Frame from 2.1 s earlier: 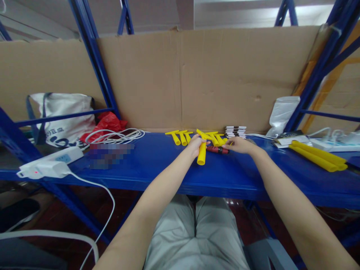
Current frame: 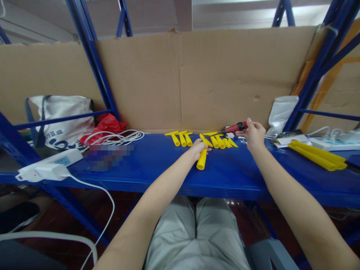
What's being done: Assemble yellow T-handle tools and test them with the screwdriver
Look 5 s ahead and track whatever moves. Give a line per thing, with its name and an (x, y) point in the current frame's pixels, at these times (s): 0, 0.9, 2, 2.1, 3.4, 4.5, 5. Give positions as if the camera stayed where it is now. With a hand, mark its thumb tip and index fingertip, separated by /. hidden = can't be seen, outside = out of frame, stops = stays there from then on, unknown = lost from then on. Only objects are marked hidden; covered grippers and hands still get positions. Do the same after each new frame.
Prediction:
right hand: (248, 115)/(245, 121) (247, 117)/(246, 124) (244, 116)/(247, 123) (243, 117)/(246, 122) (244, 116)/(247, 124) (243, 118)/(245, 125) (241, 119)/(241, 124)

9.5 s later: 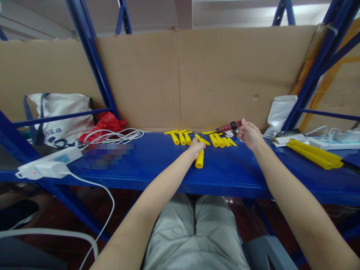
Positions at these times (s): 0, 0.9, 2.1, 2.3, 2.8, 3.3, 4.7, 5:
yellow T-handle tool: (200, 153) (200, 153) (200, 153) (200, 153) (201, 153) (200, 151) (207, 151) (211, 153)
red and black screwdriver: (227, 127) (227, 127) (228, 127) (227, 127) (232, 127) (228, 136) (219, 148) (220, 148)
left hand: (206, 147)/(203, 139) (206, 148)/(204, 140) (205, 148)/(204, 139) (205, 148)/(204, 139) (206, 148)/(205, 138) (204, 145)/(202, 133) (212, 148)/(208, 136) (216, 147)/(214, 137)
right hand: (240, 117)/(244, 125) (240, 117)/(243, 125) (240, 117)/(238, 124) (239, 118)/(241, 125) (243, 116)/(246, 125) (236, 127)/(239, 131) (227, 144)/(228, 148) (227, 144)/(228, 148)

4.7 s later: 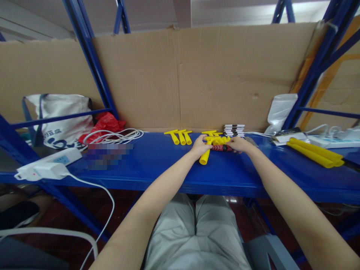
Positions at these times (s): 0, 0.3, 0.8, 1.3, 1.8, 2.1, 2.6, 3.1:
small black and white packet: (235, 126) (235, 126) (235, 126) (235, 126) (235, 126) (232, 127) (232, 126) (222, 125)
left hand: (212, 147)/(208, 135) (216, 146)/(214, 136) (214, 146)/(213, 141) (215, 146)/(215, 139) (215, 147)/(214, 140) (215, 147)/(215, 140) (216, 147)/(215, 140) (216, 146)/(210, 133)
right hand: (227, 143)/(228, 147) (227, 143)/(228, 147) (234, 141)/(232, 145) (240, 132)/(241, 125) (234, 130)/(232, 123) (237, 130)/(235, 128) (238, 127)/(237, 129) (227, 127)/(226, 127)

